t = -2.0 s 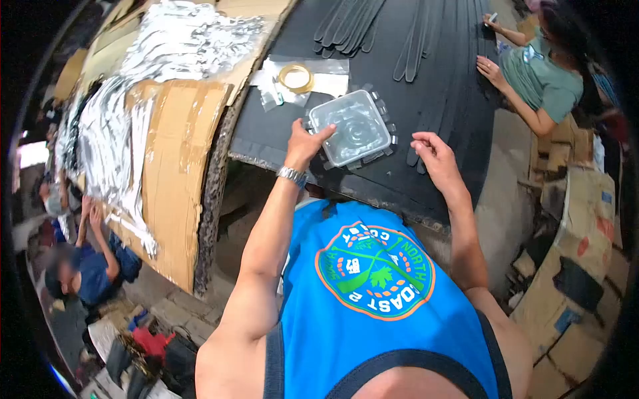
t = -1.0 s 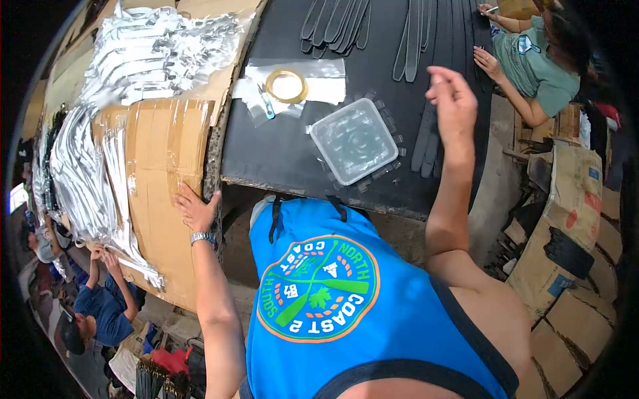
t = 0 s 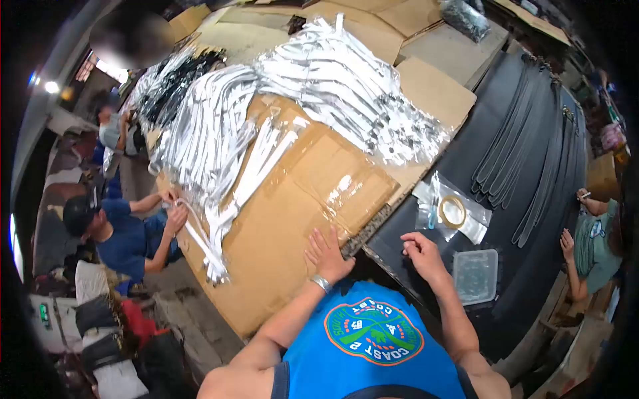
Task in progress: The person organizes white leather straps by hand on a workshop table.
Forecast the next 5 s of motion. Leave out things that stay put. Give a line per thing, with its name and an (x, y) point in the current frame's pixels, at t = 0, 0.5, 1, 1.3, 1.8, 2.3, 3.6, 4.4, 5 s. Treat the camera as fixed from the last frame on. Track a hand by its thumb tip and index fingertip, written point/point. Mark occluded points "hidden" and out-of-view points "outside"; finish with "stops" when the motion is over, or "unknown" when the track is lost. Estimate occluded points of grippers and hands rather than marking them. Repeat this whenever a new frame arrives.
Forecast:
white Y-shaped suspender strap: hidden hidden hidden hidden (208, 231) (259, 224) (315, 223) (327, 215) (326, 222)
clear plastic sleeve: hidden hidden hidden hidden hidden hidden (420, 220) (396, 257) (379, 264)
left hand: (354, 258)/(330, 226) (316, 224)/(303, 212) (287, 226)/(280, 214) (208, 240)/(200, 231) (203, 241)/(199, 235) (261, 225)/(268, 222) (333, 254)/(336, 251) (342, 253)/(346, 253) (336, 255)/(340, 256)
right hand: (408, 244)/(404, 239) (348, 219)/(345, 208) (337, 229)/(327, 210) (338, 229)/(328, 212) (340, 229)/(332, 211) (281, 251)/(285, 248) (413, 236)/(414, 230) (398, 264)/(398, 260) (385, 271)/(385, 267)

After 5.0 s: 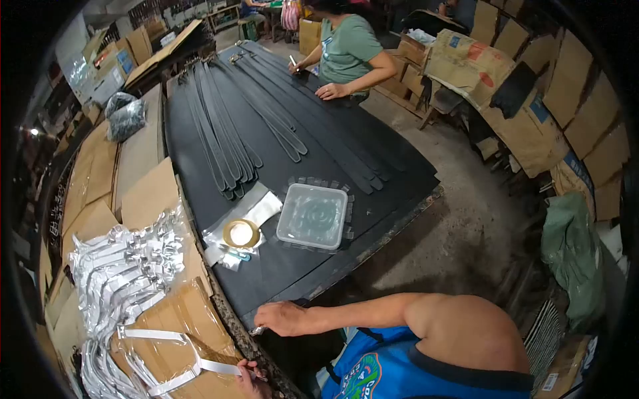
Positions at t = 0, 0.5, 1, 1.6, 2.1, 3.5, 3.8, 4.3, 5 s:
white Y-shaped suspender strap: (201, 364) (227, 368) (249, 388) (248, 390) (233, 396) (242, 384) (245, 382) (241, 375) (225, 391)
clear plastic sleeve: (256, 330) (280, 374) (294, 368) (299, 380) (284, 386) (273, 394) outside (276, 398) (293, 396)
left hand: (238, 367)/(244, 362) (264, 364)/(270, 367) (294, 374)/(288, 383) (291, 380)/(287, 371) (288, 385)/(288, 390) (283, 396)/(263, 395) outside/(250, 398) outside/(264, 398) (290, 395)/(287, 393)
right hand: (266, 326)/(262, 324) (291, 368)/(291, 367) (289, 357)/(292, 363) (295, 364)/(291, 363) (288, 359)/(286, 361) (292, 387)/(289, 384) (295, 385)/(293, 383) (290, 373)/(289, 371) (254, 398)/(243, 389)

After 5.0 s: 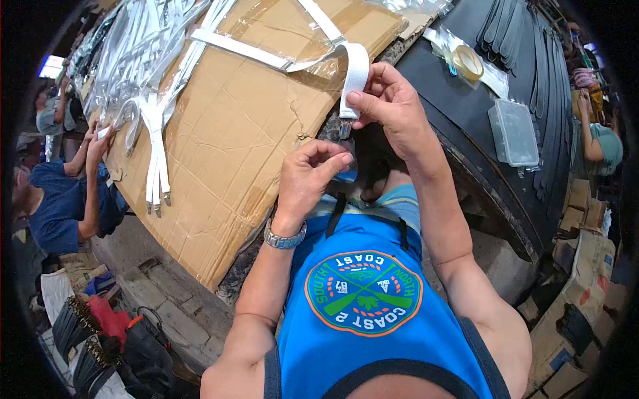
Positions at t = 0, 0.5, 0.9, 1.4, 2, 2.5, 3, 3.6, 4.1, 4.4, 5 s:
white Y-shaped suspender strap: (344, 50) (348, 52) (354, 60) (352, 61) (356, 64) (355, 65) (357, 62) (353, 66) (350, 72) (348, 82) (327, 115)
clear plastic sleeve: (344, 163) (350, 155) (350, 163) (354, 166) (355, 163) (358, 162) (360, 161) (361, 161) (367, 171) (371, 184) (367, 197)
left hand: (347, 157)/(344, 154) (351, 156)/(348, 153) (352, 160)/(348, 156) (353, 163)/(350, 155) (352, 163)/(349, 148) (355, 163)/(349, 148) (355, 164)/(353, 149) (358, 168)/(353, 151) (361, 162)/(361, 155) (365, 170)/(364, 164) (364, 183)/(361, 181)
right hand: (350, 96)/(353, 79) (353, 105)/(358, 92) (366, 100)/(369, 83) (361, 114)/(366, 98) (373, 111)/(375, 94) (367, 116)/(371, 101) (370, 112)/(374, 98) (364, 122)/(367, 107) (358, 133)/(358, 127) (363, 118)/(361, 126) (339, 95)/(336, 110)

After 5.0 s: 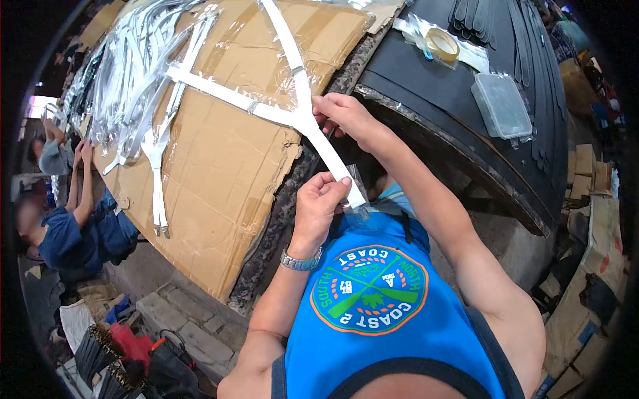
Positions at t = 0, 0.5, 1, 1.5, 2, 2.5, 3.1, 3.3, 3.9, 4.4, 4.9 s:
clear plastic container: (502, 106) (502, 106) (502, 106) (502, 106) (502, 106) (502, 106) (502, 106) (502, 106) (492, 99) (482, 88) (481, 83)
white Y-shaped suspender strap: (305, 120) (313, 144) (319, 155) (324, 152) (329, 150) (322, 137) (291, 114) (290, 115) (296, 117) (297, 114) (293, 118)
clear plastic sleeve: (354, 192) (343, 186) (343, 187) (345, 189) (342, 170) (345, 165) (325, 147) (329, 156) (331, 151) stops
left hand: (349, 179)/(347, 178) (324, 162)/(324, 160) (323, 163)/(324, 168) (309, 156)/(320, 160) (325, 158)/(327, 154) (321, 142)/(321, 138) (286, 123)/(287, 122) (284, 126)/(283, 124) (291, 123)/(292, 121) stops
right hand: (313, 99)/(315, 114) (318, 135)/(324, 134) (317, 125)/(316, 132) (335, 163)/(334, 155) (334, 156)/(335, 133) (328, 142)/(328, 121) (446, 163)/(442, 158) (510, 170)/(507, 165) (520, 129)/(517, 123) (514, 121)/(507, 122) (521, 121)/(514, 121)

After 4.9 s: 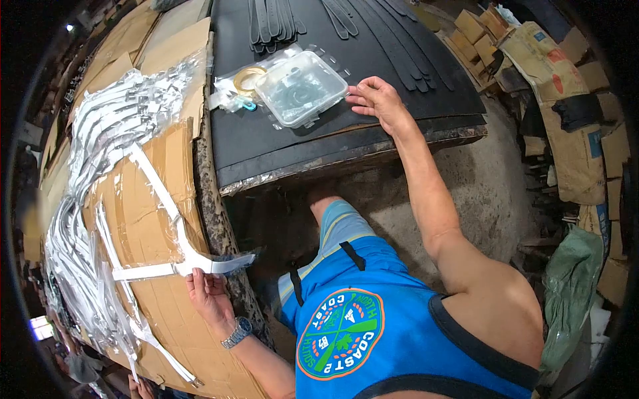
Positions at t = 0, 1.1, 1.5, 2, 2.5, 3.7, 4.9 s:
white Y-shaped suspender strap: (194, 264) (216, 299) (219, 298) (220, 300) (222, 301) (203, 299) (206, 274)
clear plastic sleeve: (235, 262) (242, 307) (244, 306) (244, 307) (245, 309) (228, 302) (216, 277)
left hand: (194, 272)/(195, 269) (223, 301)/(225, 299) (214, 300)/(226, 301) (215, 300)/(225, 300) (217, 302)/(226, 299) (198, 305)/(189, 293) (209, 282)/(200, 273)
right hand: (359, 83)/(355, 88) (225, 296)/(219, 291) (230, 294)/(223, 291) (224, 296)/(220, 290) (227, 290)/(195, 288) (206, 289)/(185, 276) (361, 102)/(358, 99)

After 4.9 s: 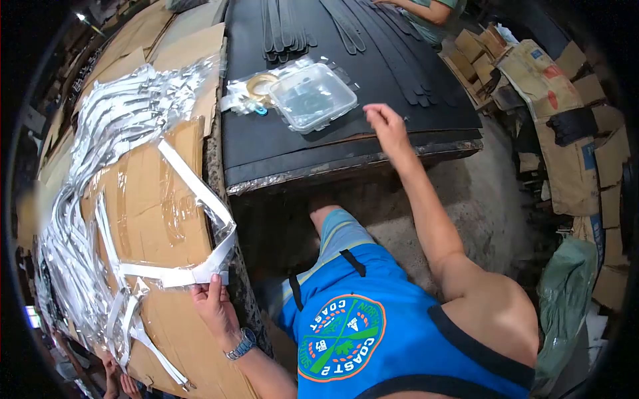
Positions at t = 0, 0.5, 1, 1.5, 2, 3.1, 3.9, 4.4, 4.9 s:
white Y-shaped suspender strap: (210, 269) (212, 270) (212, 271) (206, 277) (206, 277) (214, 271) (205, 275) (120, 281) hidden
clear plastic sleeve: (220, 272) (222, 272) (213, 276) (204, 283) (204, 282) (211, 277) (201, 283) (135, 297) hidden
left hand: (212, 277)/(203, 268) (215, 276)/(205, 268) (186, 288)/(201, 269) (182, 292)/(201, 269) (203, 281)/(204, 270) (226, 279)/(203, 267) (217, 276)/(197, 271) (103, 274)/(87, 264) unknown
right hand: (369, 112)/(365, 109) (354, 85)/(355, 89) (299, 222)/(278, 195) (240, 301)/(224, 283) (238, 295)/(225, 281) (230, 269)/(233, 269) (278, 270)/(273, 266) (272, 243)/(263, 234) (152, 44)/(146, 19)

